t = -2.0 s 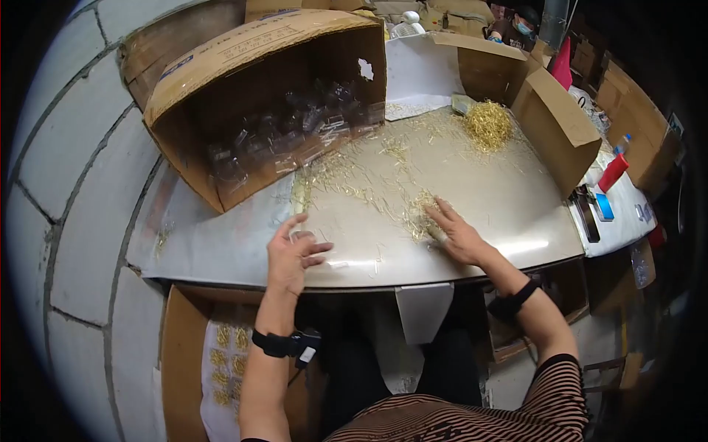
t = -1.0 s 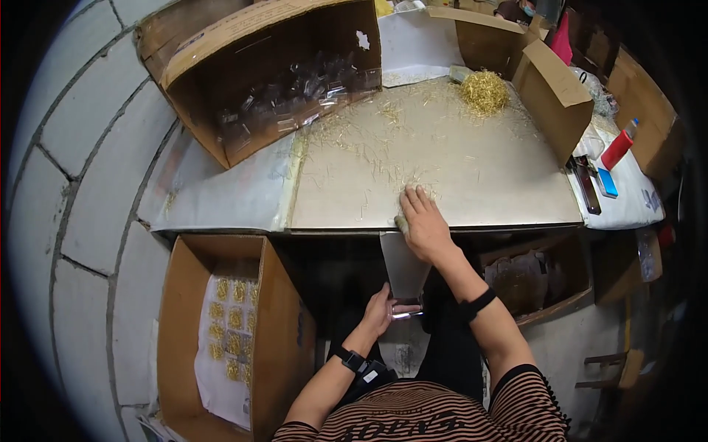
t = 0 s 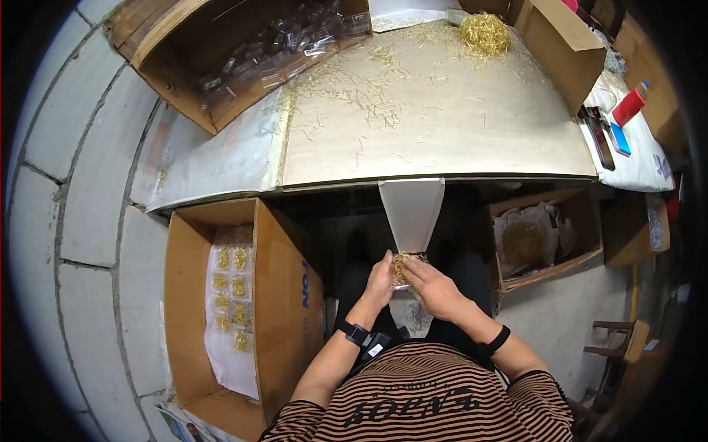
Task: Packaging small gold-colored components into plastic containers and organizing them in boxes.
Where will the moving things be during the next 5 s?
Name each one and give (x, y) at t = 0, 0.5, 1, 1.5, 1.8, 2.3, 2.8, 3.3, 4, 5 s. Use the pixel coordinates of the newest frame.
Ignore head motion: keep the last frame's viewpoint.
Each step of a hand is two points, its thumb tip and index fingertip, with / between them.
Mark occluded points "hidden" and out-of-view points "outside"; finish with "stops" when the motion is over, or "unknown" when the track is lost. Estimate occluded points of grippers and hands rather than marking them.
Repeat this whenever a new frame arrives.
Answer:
clear plastic container: (407, 272) (406, 283) (395, 280) (401, 276) (398, 279) (399, 269) (388, 273) (387, 273) (398, 280) (400, 275)
bunch of small gold components: (404, 270) (405, 284) (392, 280) (400, 279) (391, 282) (398, 272) (391, 272) (383, 272) (397, 284) (399, 276)
left hand: (388, 250)/(408, 255) (398, 265)/(409, 263) (380, 257)/(398, 254) (389, 256)/(405, 256) (387, 260)/(403, 254) (390, 255)/(401, 251) (364, 248)/(385, 240) (371, 252)/(382, 250) (393, 263)/(400, 259) (391, 262)/(398, 257)
right hand: (419, 288)/(406, 266) (418, 274)/(411, 255) (411, 293)/(404, 273) (421, 283)/(415, 268) (408, 287)/(393, 260) (412, 280)/(412, 243) (374, 277)/(370, 236) (397, 309)/(383, 285) (402, 283)/(396, 264) (421, 260)/(421, 259)

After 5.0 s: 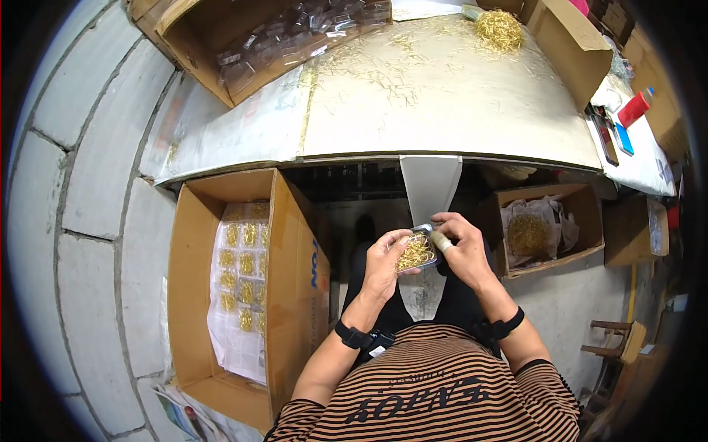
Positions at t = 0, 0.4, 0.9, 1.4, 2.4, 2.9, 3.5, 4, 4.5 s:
clear plastic container: (415, 251) (389, 254) (402, 253) (415, 250) (423, 260) (425, 258) (427, 251) (422, 243) (418, 247)
bunch of small gold components: (414, 252) (388, 258) (400, 252) (414, 250) (422, 260) (424, 260) (426, 253) (420, 244) (418, 247)
left hand: (406, 238)/(412, 233) (377, 243)/(386, 240) (383, 236)/(400, 239) (396, 227)/(412, 231) (411, 236)/(424, 246) (409, 233)/(426, 239) (417, 244)/(423, 231) (424, 261)/(420, 225) (418, 253)/(420, 229)
right hand: (436, 236)/(436, 235) (418, 189)/(418, 176) (430, 134)/(423, 119) (445, 115)/(439, 102) (453, 246)/(449, 232) (438, 251)/(435, 243) (444, 260)/(446, 229) (439, 257)/(435, 233) (435, 258)/(427, 234)

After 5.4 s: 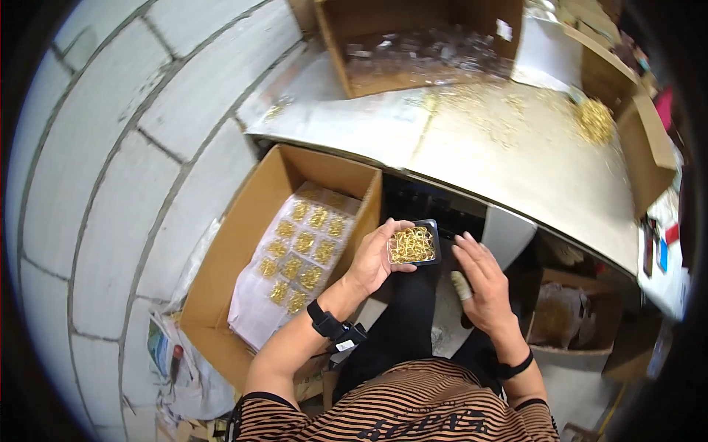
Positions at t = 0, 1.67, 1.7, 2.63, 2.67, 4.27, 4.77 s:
clear plastic container: (413, 244) (292, 228) (292, 229) (244, 286) (237, 293) hidden hidden
bunch of small gold components: (412, 244) hidden hidden (244, 286) (237, 293) hidden hidden
bunch of small gold components: hidden hidden hidden hidden hidden (491, 126) (540, 172)
left hand: (389, 223)/(409, 224) (296, 223)/(314, 219) (296, 224)/(314, 220) (247, 297)/(253, 295) (248, 300)/(254, 297) (466, 95)/(450, 99) (434, 85)/(436, 71)
right hand: (456, 276)/(457, 248) (330, 268)/(300, 245) (330, 267)/(300, 245) (409, 261)/(399, 241) (413, 263)/(404, 243) (497, 155)/(499, 133) (516, 177)/(526, 156)

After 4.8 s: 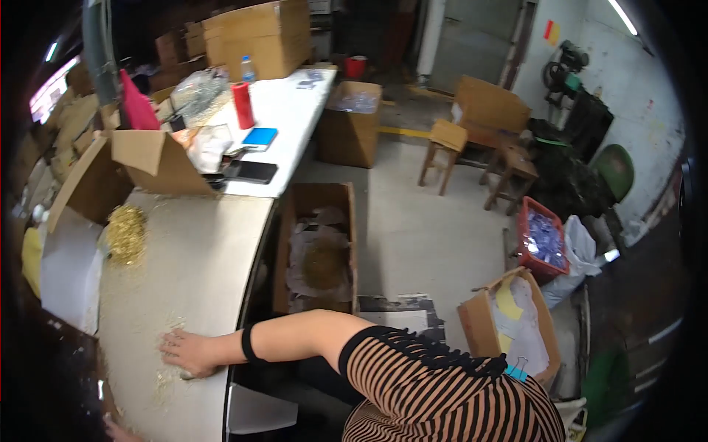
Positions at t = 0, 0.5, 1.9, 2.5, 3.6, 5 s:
clear plastic container: hidden outside outside outside outside (317, 420)
bunch of small gold components: (168, 351) (167, 387) (167, 387) (167, 387) (168, 388) (316, 421)
left hand: (122, 437)/(107, 430) outside outside outside outside (300, 426)/(301, 417)
right hand: (183, 388)/(158, 371) (189, 415)/(160, 395) (179, 440)/(172, 437) outside (173, 383)/(151, 363) (281, 422)/(267, 431)

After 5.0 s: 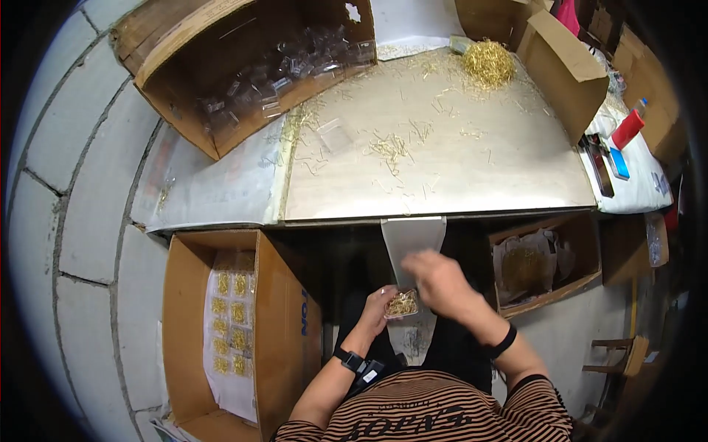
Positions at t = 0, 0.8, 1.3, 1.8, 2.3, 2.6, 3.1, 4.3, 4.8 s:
clear plastic container: (400, 304) (405, 299) (411, 294) (402, 322) (392, 313) (383, 308) (343, 304) (269, 394) (294, 398)
bunch of small gold components: (400, 303) (405, 299) (411, 292) (400, 322) (392, 314) (383, 309) (342, 305) (269, 394) (294, 398)
left hand: (391, 287)/(400, 288) (396, 283)/(403, 279) (393, 273)/(411, 274) (390, 292)/(407, 298) (382, 293)/(399, 289) (371, 292)/(384, 288) (322, 282)/(345, 274) (255, 388)/(259, 384) (279, 399)/(281, 401)
right hand: (421, 274)/(406, 260) (427, 185)/(423, 165) (440, 283)/(426, 264) (414, 324)/(405, 305) (413, 328)/(400, 303) (413, 315)/(408, 290) (344, 300)/(335, 261) (377, 273)/(363, 252) (379, 293)/(364, 279)

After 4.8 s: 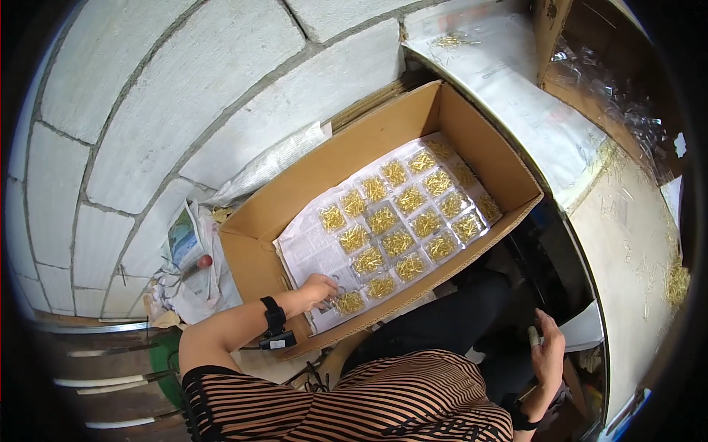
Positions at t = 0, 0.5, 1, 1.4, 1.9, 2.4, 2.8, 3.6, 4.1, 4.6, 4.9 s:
clear plastic container: (348, 302) (321, 288) hidden hidden hidden hidden hidden hidden hidden hidden hidden
clear plastic container: (619, 207) (619, 207) (624, 210) (620, 236) (613, 265) (597, 250) (506, 327) (518, 349) (510, 342) (495, 319) (496, 319)
bunch of small gold components: (348, 302) (321, 288) hidden hidden hidden hidden hidden hidden hidden hidden hidden
bunch of small gold components: hidden hidden hidden (604, 154) (623, 254) (612, 245) (608, 275) (519, 346) (506, 337) (492, 318) (494, 318)
left hand: (337, 290)/(336, 293) (311, 257)/(308, 265) (616, 201)/(616, 186) (585, 151)/(580, 148) (617, 245)/(614, 241) (593, 236)/(593, 226) (518, 310)/(515, 315) (520, 321)/(521, 333) (516, 318)/(514, 328) (498, 307)/(500, 308) (502, 314)/(504, 312)
right hand: (537, 329)/(541, 310) (603, 325)/(610, 307) (630, 211)/(627, 204) (604, 161)/(607, 147) (630, 273)/(639, 250) (610, 252)/(619, 234) (615, 270)/(621, 253) (536, 369)/(549, 353) (510, 358)/(519, 342) (658, 327)/(662, 329) (640, 287)/(648, 280)

